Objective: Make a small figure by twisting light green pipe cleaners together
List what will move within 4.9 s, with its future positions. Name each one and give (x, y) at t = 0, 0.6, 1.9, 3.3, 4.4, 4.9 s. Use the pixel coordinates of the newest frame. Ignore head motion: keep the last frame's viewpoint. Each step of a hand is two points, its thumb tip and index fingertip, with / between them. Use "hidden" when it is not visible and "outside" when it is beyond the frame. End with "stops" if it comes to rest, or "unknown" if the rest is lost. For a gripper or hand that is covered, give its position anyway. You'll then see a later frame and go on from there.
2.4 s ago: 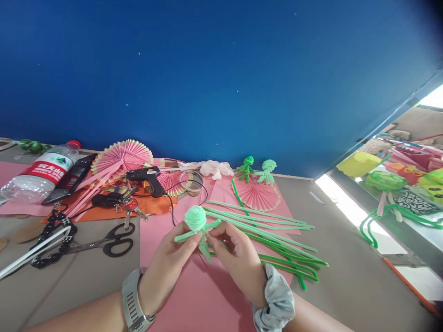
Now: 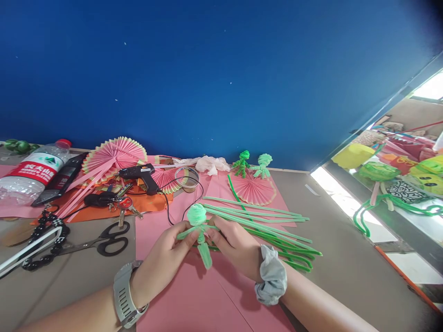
light green pipe cleaner figure: (199, 231) (196, 235) (191, 224) (191, 226) (195, 233) (195, 236)
left hand: (201, 232)/(206, 236) (197, 231)/(208, 238) (192, 225)/(198, 229) (193, 224)/(199, 228) (197, 230)/(205, 227) (198, 231)/(204, 237)
right hand: (209, 229)/(210, 239) (219, 239)/(219, 253) (212, 223)/(218, 241) (210, 233)/(218, 250) (220, 233)/(204, 226) (211, 236)/(202, 231)

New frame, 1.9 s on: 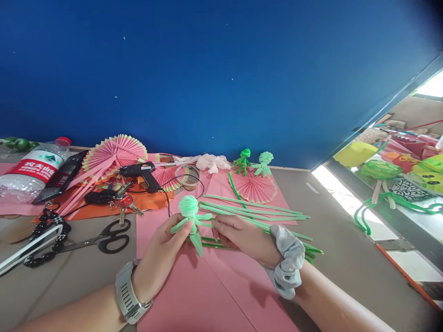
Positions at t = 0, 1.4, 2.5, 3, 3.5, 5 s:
light green pipe cleaner figure: (192, 222) (192, 224) (196, 231) (196, 234) (193, 229) (197, 231)
left hand: (194, 222)/(199, 227) (194, 222)/(201, 225) (198, 228)/(206, 224) (199, 229)/(205, 235) (198, 227)/(208, 220) (200, 231)/(207, 216)
right hand: (213, 221)/(219, 239) (211, 231)/(219, 248) (221, 231)/(205, 224) (213, 234)/(203, 229) (208, 239)/(200, 230) (215, 227)/(206, 229)

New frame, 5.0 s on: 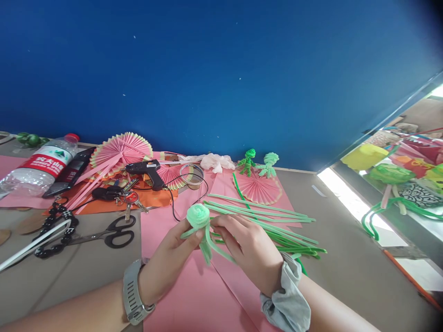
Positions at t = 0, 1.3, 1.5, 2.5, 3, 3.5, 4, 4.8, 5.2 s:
light green pipe cleaner figure: (201, 230) (202, 229) (202, 229) (204, 230) (214, 251) (203, 229) (195, 218) (201, 224) (207, 242)
left hand: (205, 230)/(211, 215) (207, 228)/(217, 217) (207, 227)/(216, 215) (205, 233)/(211, 231) (217, 249)/(228, 243) (206, 227)/(216, 223) (195, 215)/(205, 213) (201, 225)/(207, 223) (210, 239)/(212, 243)
right hand: (220, 227)/(211, 227) (223, 227)/(208, 226) (222, 229)/(207, 227) (223, 235)/(231, 240) (225, 224)/(228, 235) (219, 240)/(211, 241) (223, 239)/(198, 225) (221, 230)/(225, 242) (225, 222)/(227, 234)

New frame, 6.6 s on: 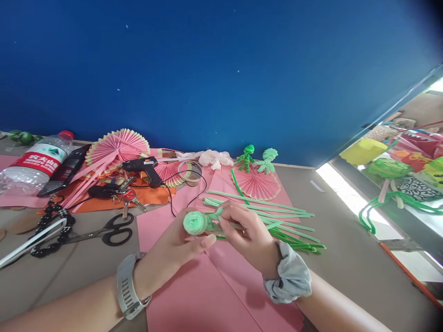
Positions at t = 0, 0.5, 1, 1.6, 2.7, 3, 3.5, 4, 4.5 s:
light green pipe cleaner figure: (201, 224) (203, 236) (200, 234) (216, 274) (207, 249) (214, 277) (204, 310) (211, 307) (206, 309)
left hand: (211, 235)/(211, 222) (210, 241)/(212, 235) (205, 226)/(210, 230) (213, 267)/(213, 274) (211, 238)/(209, 246) (218, 264)/(208, 274) (214, 303)/(203, 306) (220, 318)/(206, 322) (220, 297)/(206, 301)
right hand: (223, 221)/(229, 231) (218, 229)/(218, 241) (217, 230)/(209, 233) (228, 247)/(231, 256) (228, 242)/(221, 252) (232, 250)/(234, 258) (219, 267)/(218, 276) (233, 278)/(240, 277) (220, 265)/(221, 274)

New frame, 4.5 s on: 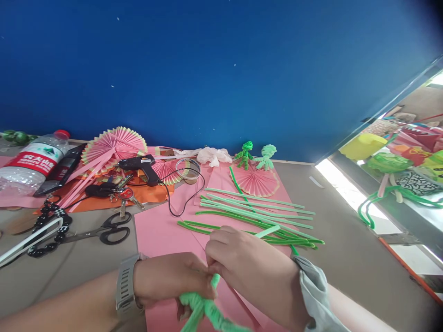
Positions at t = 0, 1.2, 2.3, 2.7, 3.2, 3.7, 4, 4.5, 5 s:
light green pipe cleaner figure: (203, 306) (205, 299) (205, 307) (218, 285) (208, 268) (208, 253) (214, 276) (201, 306) (207, 284)
left hand: (217, 294)/(203, 298) (211, 280)/(197, 296) (207, 290)/(195, 301) (212, 274)/(207, 290) (205, 252)/(204, 269) (200, 237)/(206, 248) (208, 256)/(217, 267) (203, 289)/(191, 302) (210, 259)/(202, 274)
right hand: (218, 262)/(219, 271) (219, 257)/(219, 263) (224, 262)/(218, 269) (219, 248)/(225, 249) (214, 247)/(207, 253) (224, 235)/(214, 243) (222, 245)/(222, 257) (219, 253)/(222, 262) (217, 244)/(214, 256)

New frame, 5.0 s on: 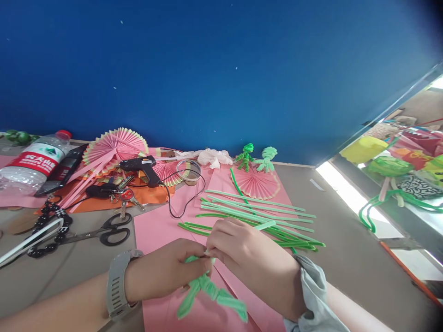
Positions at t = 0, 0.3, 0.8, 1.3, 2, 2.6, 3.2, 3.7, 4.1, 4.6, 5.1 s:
light green pipe cleaner figure: (206, 287) (206, 260) (202, 315) (204, 267) (205, 303) (204, 253) (214, 304) (211, 308) (207, 261) (215, 269) (210, 286)
left hand: (210, 261)/(202, 277) (207, 238)/(208, 256) (205, 302)/(198, 322) (209, 246)/(206, 265) (204, 283)/(195, 298) (210, 240)/(207, 253) (219, 292)/(217, 309) (219, 298)/(207, 313) (218, 255)/(212, 257) (214, 252)/(212, 260) (217, 271)/(211, 284)
right hand: (217, 246)/(214, 258) (227, 237)/(225, 248) (220, 270)/(220, 279) (228, 254)/(226, 265) (215, 254)/(215, 268) (235, 246)/(212, 248) (227, 265)/(236, 272) (214, 258)/(216, 268) (223, 231)/(227, 238) (232, 247)/(238, 251) (222, 249)/(218, 260)

